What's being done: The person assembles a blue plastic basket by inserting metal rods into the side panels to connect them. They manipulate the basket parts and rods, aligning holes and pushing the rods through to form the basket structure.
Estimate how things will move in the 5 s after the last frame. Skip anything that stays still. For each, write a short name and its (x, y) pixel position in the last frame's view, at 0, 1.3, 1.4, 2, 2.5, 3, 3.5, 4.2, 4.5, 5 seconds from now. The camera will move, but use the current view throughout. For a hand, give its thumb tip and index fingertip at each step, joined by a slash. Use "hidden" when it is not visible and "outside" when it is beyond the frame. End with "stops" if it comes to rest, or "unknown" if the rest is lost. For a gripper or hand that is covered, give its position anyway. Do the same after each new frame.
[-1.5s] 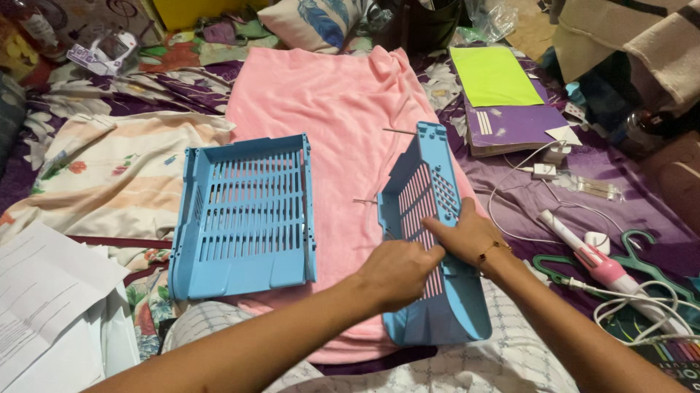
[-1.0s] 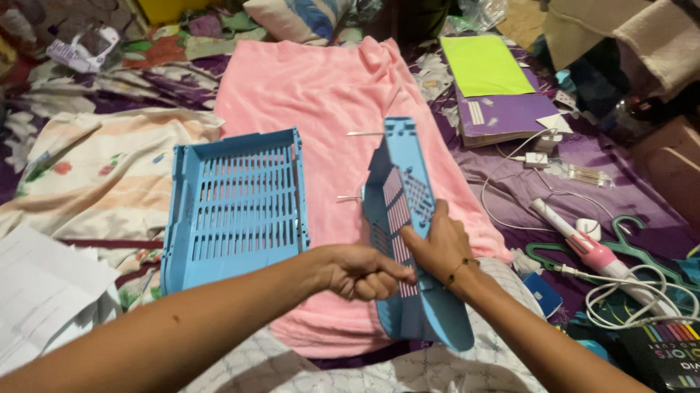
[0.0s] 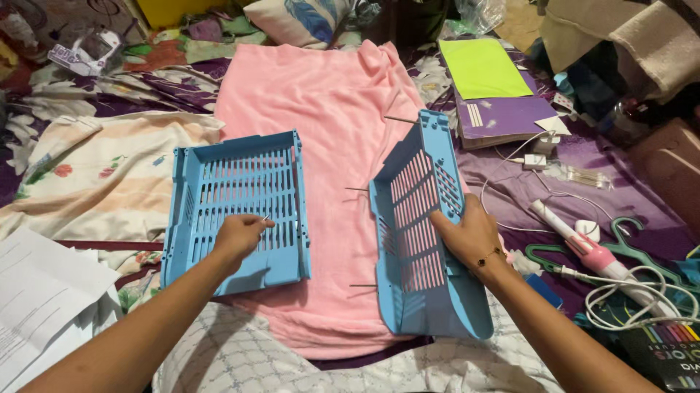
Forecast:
blue slotted plastic tray: (422, 227) (415, 251) (417, 253) (412, 265) (429, 260) (454, 219) (433, 214) (441, 228) (441, 238) (446, 248)
thin metal rod: (363, 286) (363, 286) (363, 286) (363, 286) (359, 319) (353, 249) (342, 221) (343, 228) (336, 234) (325, 244)
thin metal rod: (399, 120) (400, 146) (402, 146) (381, 170) (272, 152) hidden hidden (376, 114) (375, 133) (374, 164)
thin metal rod: (357, 189) (357, 189) (357, 189) (357, 189) (365, 208) (383, 139) (375, 129) (399, 144) (396, 152) (393, 155)
left hand: (266, 224)/(272, 227) (399, 153)/(391, 151) (401, 152)/(396, 152) (374, 173)/(372, 186) (272, 163)/(271, 172) (311, 169)/(310, 183) (358, 90)/(362, 118) (388, 128)/(391, 137) (398, 146)/(379, 142) (402, 155)/(382, 169)
right hand: (434, 213)/(458, 207) (428, 171)/(453, 160) (412, 179)/(444, 137) (389, 202)/(419, 145) (439, 182)/(472, 144) (503, 133)/(536, 102) (462, 237)/(517, 215) (437, 135)/(458, 103) (424, 153)/(435, 112) (433, 168)/(429, 123)

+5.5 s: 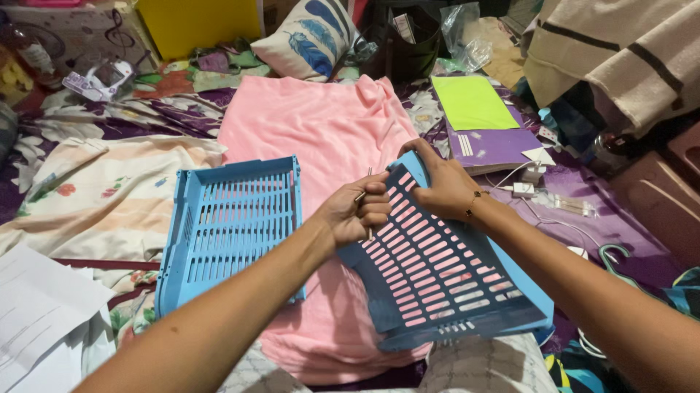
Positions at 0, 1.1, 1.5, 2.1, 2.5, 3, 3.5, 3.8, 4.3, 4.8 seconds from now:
blue slotted plastic tray: (440, 260) (429, 266) (433, 264) (450, 250) (453, 253) (440, 234) (381, 258) (382, 269) (402, 263) (412, 252)
thin metal rod: hidden (304, 270) (305, 269) (334, 230) (334, 227) (346, 159) (361, 175) (372, 187) (384, 172) (380, 197)
thin metal rod: (366, 207) hidden hidden hidden hidden hidden hidden hidden hidden (342, 223)
thin metal rod: (362, 196) (378, 191) (360, 217) hidden hidden hidden hidden hidden hidden hidden
left hand: (381, 171)/(365, 189) (372, 194)/(363, 205) (367, 192)/(361, 217) (308, 227)/(307, 251) (294, 218)/(295, 224) (356, 162)/(349, 167) (364, 159)/(366, 166) (378, 189)/(379, 197) (391, 189)/(384, 177) (393, 189)/(395, 214)
right hand: (417, 188)/(405, 152) (403, 195)/(387, 159) (410, 195)/(392, 161) (449, 174)/(446, 142) (474, 173)/(465, 144) (496, 205)/(523, 172) (434, 369)/(451, 243) (404, 234)/(437, 171) (397, 197)/(426, 141) (408, 224)/(427, 128)

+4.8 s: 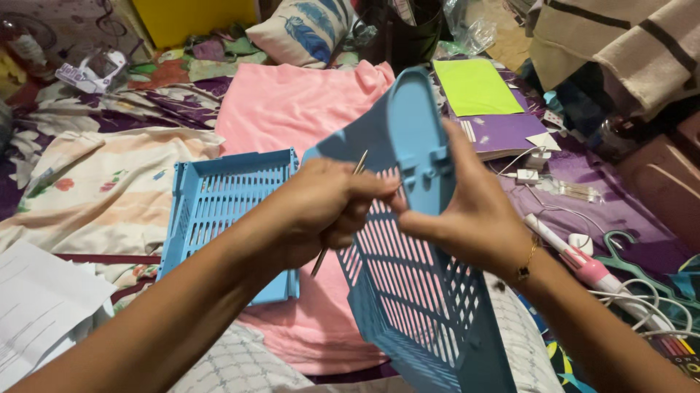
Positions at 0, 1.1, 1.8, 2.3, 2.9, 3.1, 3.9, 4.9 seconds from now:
blue slotted plastic tray: (410, 246) (460, 261) (401, 232) (403, 249) (391, 237) (388, 229) (392, 158) (369, 194)
thin metal rod: (377, 191) hidden (223, 248) (222, 233) (228, 239) (229, 239) (244, 262) (244, 262)
thin metal rod: (337, 218) hidden (219, 244) (220, 230) (225, 238) (223, 239) (221, 261) (221, 261)
left hand: (391, 182)/(392, 207) (307, 233)/(303, 251) (221, 224)/(225, 220) (231, 216)/(235, 216) (232, 219)/(230, 218) (228, 226)/(220, 224) (309, 228)/(294, 191) (225, 134)/(253, 131)
right hand: (406, 218)/(426, 119) (452, 203)/(461, 153) (444, 173)/(458, 139) (494, 173)/(485, 180) (482, 167)/(472, 167) (485, 162)/(470, 167) (520, 171)/(500, 157) (483, 284)/(485, 255)

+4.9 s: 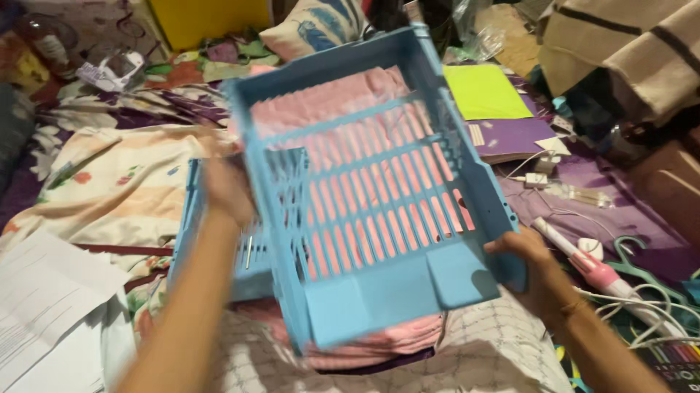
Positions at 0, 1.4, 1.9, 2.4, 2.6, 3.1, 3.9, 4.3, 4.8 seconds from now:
blue slotted plastic tray: (372, 188) (384, 125) (378, 130) (377, 128) (373, 150) (381, 219) (411, 227) (418, 218) (437, 203)
left hand: (234, 123)/(260, 123) (312, 197)/(303, 150) (310, 181)/(292, 140) (300, 183)/(300, 138) (290, 211)/(287, 163) (280, 289)/(281, 233) (316, 285)/(304, 235) (329, 268)/(310, 226) (344, 252)/(330, 208)
right hand: (484, 277)/(487, 249) (365, 278)/(374, 221) (372, 265)/(378, 216) (393, 281)/(387, 229) (419, 255)/(413, 219) (378, 205)/(407, 164) (341, 154)/(345, 118) (349, 170)/(367, 131) (340, 189)/(344, 148)

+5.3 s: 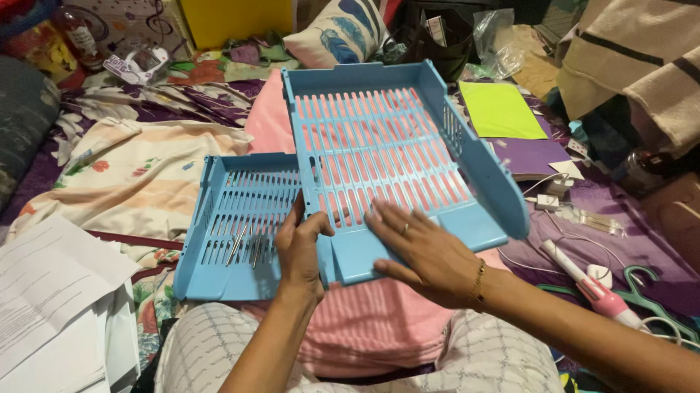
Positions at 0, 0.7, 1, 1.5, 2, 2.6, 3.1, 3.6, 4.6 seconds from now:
blue slotted plastic tray: (388, 169) (389, 174) (398, 177) (402, 191) (402, 209) (385, 213) (384, 215) stops
left hand: (328, 224)/(320, 182) (329, 209)/(316, 174) (333, 222)/(316, 192) (326, 229)/(319, 218) (346, 233)/(340, 238) (329, 236)/(334, 241) (332, 242)/(335, 244) (343, 272)/(336, 238) (256, 244)/(240, 238)
right hand: (376, 266)/(367, 215) (469, 209)/(487, 186) (480, 200)/(477, 201) (484, 204)/(487, 213) (468, 224)/(468, 227) (438, 233)/(440, 225) (437, 236)/(441, 227) (424, 259)/(437, 230) (424, 253)/(441, 222)

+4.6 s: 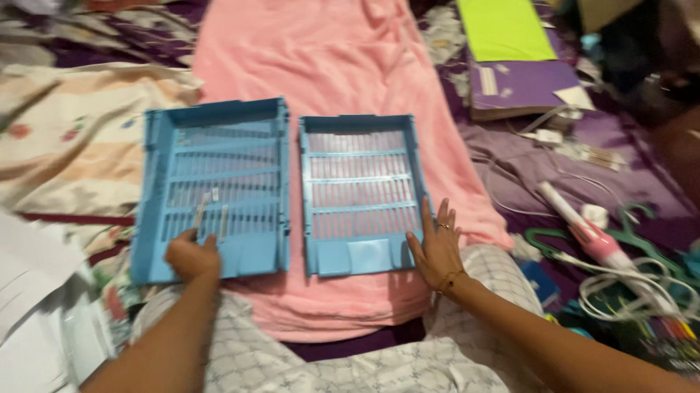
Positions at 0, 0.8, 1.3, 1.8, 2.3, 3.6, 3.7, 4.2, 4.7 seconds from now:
thin metal rod: (223, 222) (299, 223) (353, 223) (441, 217) (437, 216) hidden hidden hidden hidden
left hand: (216, 234)/(196, 229) (242, 203)/(242, 199) (335, 223)/(329, 214) (308, 264)/(296, 230) (320, 281)/(302, 249) (305, 266)/(305, 253) (306, 266)/(305, 254) (307, 258)/(296, 243) (302, 254)/(302, 253)
right hand: (409, 235)/(429, 198) (402, 213)/(406, 182) (372, 227)/(364, 224) (454, 214)/(451, 216) (447, 211)/(444, 215) (436, 214)/(436, 221) (431, 215)/(434, 217) (433, 212)/(435, 207) (438, 222)/(438, 222)

